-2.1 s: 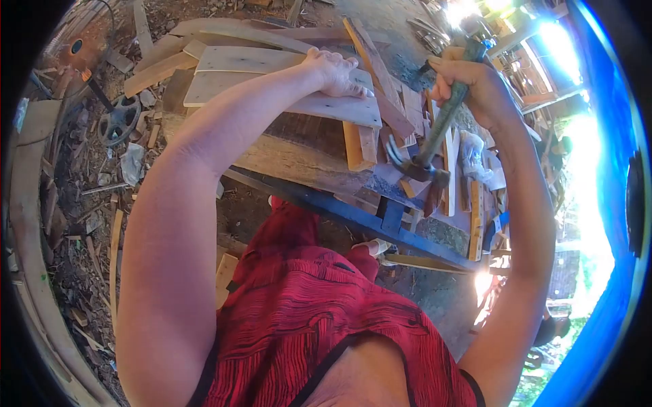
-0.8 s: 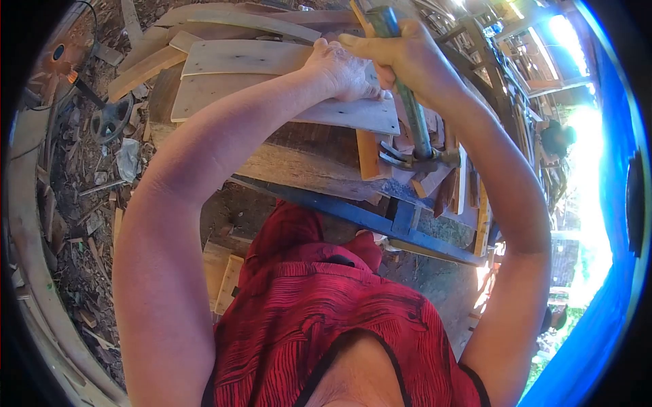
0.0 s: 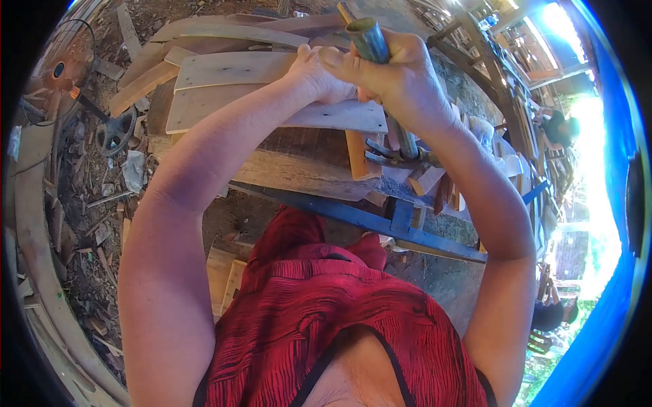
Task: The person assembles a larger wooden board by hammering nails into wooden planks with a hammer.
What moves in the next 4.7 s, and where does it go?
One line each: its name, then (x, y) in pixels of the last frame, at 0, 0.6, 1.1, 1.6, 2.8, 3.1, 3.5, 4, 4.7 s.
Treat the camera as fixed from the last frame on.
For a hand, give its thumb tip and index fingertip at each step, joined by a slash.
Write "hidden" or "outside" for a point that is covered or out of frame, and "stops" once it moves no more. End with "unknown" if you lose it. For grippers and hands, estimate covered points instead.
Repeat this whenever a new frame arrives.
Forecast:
claw hammer with metal handle: (399, 127) (337, 95) (362, 103) (447, 139) (366, 139) (446, 122) (466, 127) (422, 114) (397, 114)
left hand: (360, 91)/(355, 66) (351, 97)/(352, 69) (354, 97)/(349, 64) (364, 96)/(346, 61) (357, 93)/(350, 60) (371, 100)/(348, 61) (373, 100)/(349, 58) (371, 96)/(348, 60) (363, 91)/(355, 64)
right hand: (321, 59)/(342, 70) (288, 131)/(303, 102) (318, 140)/(326, 108) (432, 106)/(435, 113) (293, 168)/(315, 126) (469, 60)/(459, 81) (517, 54)/(508, 80) (388, 9)/(395, 40) (314, 37)/(330, 50)

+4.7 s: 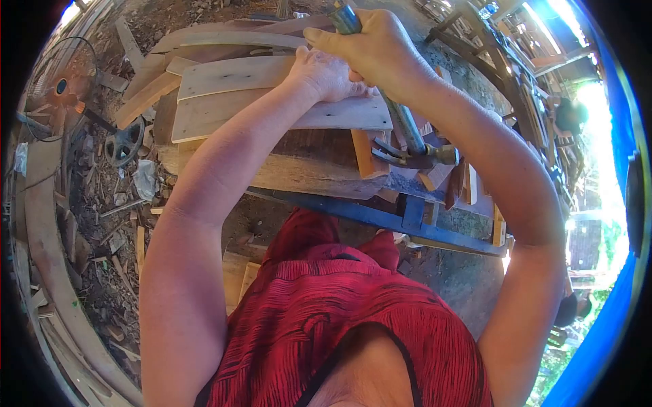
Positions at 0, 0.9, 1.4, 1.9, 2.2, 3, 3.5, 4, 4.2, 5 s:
claw hammer with metal handle: (397, 110) (396, 121) (379, 108) (469, 114) (489, 136) (458, 123) (462, 181) (468, 223) (451, 244) (450, 236)
nailed wooden plank panel with crosspieces: (279, 92) (279, 92) (279, 92) (279, 92) (279, 92) (279, 92) (300, 107) (316, 105) (297, 92) (285, 97)
left hand: (365, 89)/(356, 61) (366, 82)/(356, 52) (365, 78)/(354, 47) (368, 88)/(347, 54) (375, 93)/(346, 54) (369, 93)/(347, 57) (387, 152)/(389, 97) (385, 120)/(381, 78) (352, 92)/(338, 52) (352, 88)/(334, 49)
right hand: (308, 39)/(326, 51) (297, 41)/(320, 53) (307, 45)/(324, 61) (567, 72)/(548, 97) (548, 83)/(537, 111) (486, 49)/(483, 83) (502, 150)/(491, 166) (491, 225)/(468, 217) (474, 255)/(454, 254) (439, 250)/(435, 251)

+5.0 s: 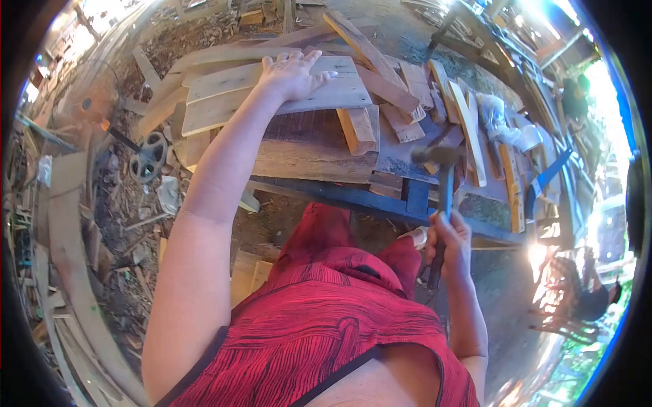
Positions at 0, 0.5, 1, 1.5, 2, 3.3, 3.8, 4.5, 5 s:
claw hammer with metal handle: (445, 201) (402, 118) (435, 88) (478, 73) (453, 68) (442, 97) (410, 131) (502, 167) (483, 161)
left hand: (331, 77)/(313, 49) (327, 75)/(306, 53) (327, 74)/(308, 53) (327, 75)/(309, 54) (328, 75)/(308, 54) (331, 75)/(309, 55) (333, 77)/(312, 54) (243, 130)/(226, 82) (210, 123)/(185, 102)
right hand: (435, 217)/(432, 220) (413, 148)/(418, 122) (432, 140)/(443, 109) (462, 126)/(477, 95) (456, 125)/(468, 85) (449, 146)/(457, 107) (424, 159)/(427, 123) (500, 187)/(509, 173) (476, 159)/(486, 148)

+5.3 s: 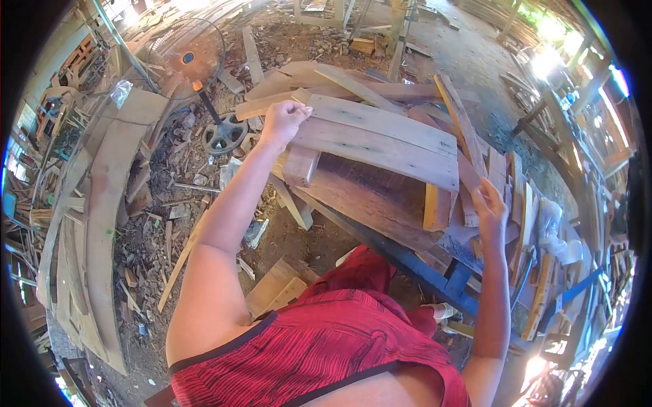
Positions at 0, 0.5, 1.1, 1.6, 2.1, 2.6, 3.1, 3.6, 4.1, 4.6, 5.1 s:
claw hammer with metal handle: (524, 275) (524, 275) (524, 275) (524, 275) (524, 275) (524, 275) (530, 274) (530, 277) (539, 259) hidden hidden
light brown wooden plank: (527, 224) (527, 224) (527, 224) (527, 224) (527, 224) (527, 224) (527, 224) (527, 224) (527, 224) (526, 223) (535, 174)
left hand: (309, 110)/(306, 109) (307, 109)/(309, 109) (311, 102)/(316, 94) (316, 107)/(317, 96) (306, 102)/(311, 94) (306, 103)/(310, 93) (303, 103)/(308, 93) (302, 103)/(306, 93) (306, 104)/(309, 95) (297, 107)/(305, 105) (300, 128)/(298, 120)
right hand: (474, 193)/(482, 180) (446, 184)/(456, 170) (447, 184)/(454, 169) (446, 185)/(453, 171) (469, 217)/(475, 209) (474, 245)/(496, 239) (517, 268)/(533, 266) (524, 282)/(528, 281) (533, 267)/(539, 266) (515, 254)/(520, 255) (528, 231)/(532, 211)

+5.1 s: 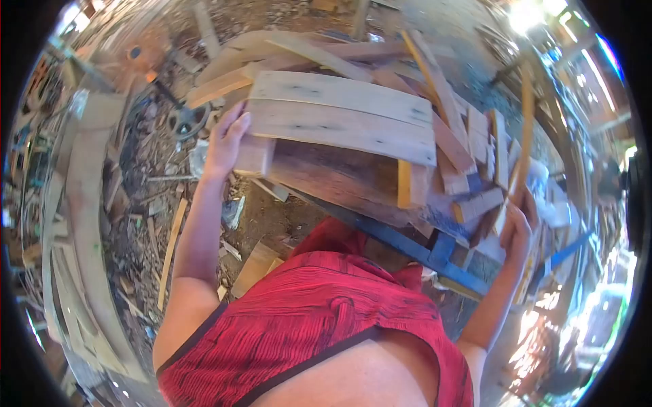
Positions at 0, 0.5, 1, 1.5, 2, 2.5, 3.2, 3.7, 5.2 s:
light brown wooden plank: (524, 148) (317, 166) (319, 165) (341, 166) (328, 162) (338, 165) (351, 166) (341, 167) (343, 145)
left hand: (246, 115)/(245, 103) (224, 148)/(230, 134) (235, 152)/(235, 136) (237, 149)/(238, 133) (231, 148)/(234, 134) (232, 145)/(235, 132) (231, 147)/(234, 133) (231, 147)/(234, 134) (243, 127)/(251, 126)
right hand: (514, 209)/(519, 185) (393, 202)/(386, 162) (393, 197)/(413, 156) (409, 201)/(435, 171) (420, 190)/(436, 166) (420, 190)/(438, 168) (416, 193)/(440, 169) (404, 208)/(441, 169) (421, 176)/(442, 151)

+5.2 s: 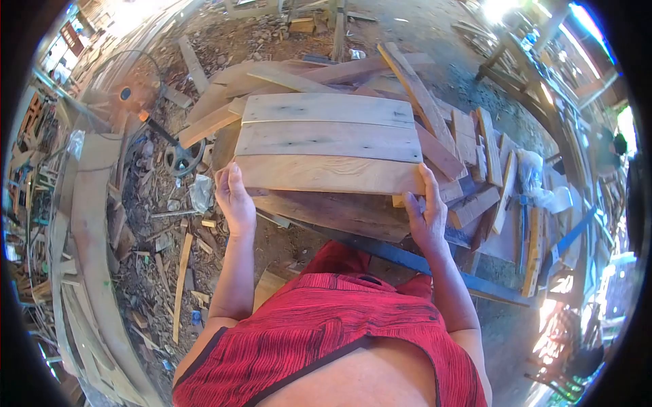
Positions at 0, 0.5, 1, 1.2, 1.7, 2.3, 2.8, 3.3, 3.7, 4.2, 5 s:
light brown wooden plank: (328, 174) (327, 174) (334, 174) (332, 170) (333, 173) (344, 177) (347, 175) (345, 177) (344, 179) (371, 177) (373, 177)
left hand: (233, 167)/(242, 164) (235, 167)/(241, 166) (237, 165)/(239, 156) (231, 160)/(234, 153) (304, 145)/(276, 106) (399, 170)/(399, 135) (397, 168)/(399, 136) unknown
right hand: (407, 193)/(426, 164) (406, 193)/(425, 166) (404, 194)/(428, 167) (403, 192)/(427, 166) (403, 192)/(427, 167) (428, 211)/(440, 186) (417, 275)/(424, 276) (433, 392)/(452, 385) (487, 365)/(502, 344) (547, 203)/(553, 192) (545, 152)/(544, 151)

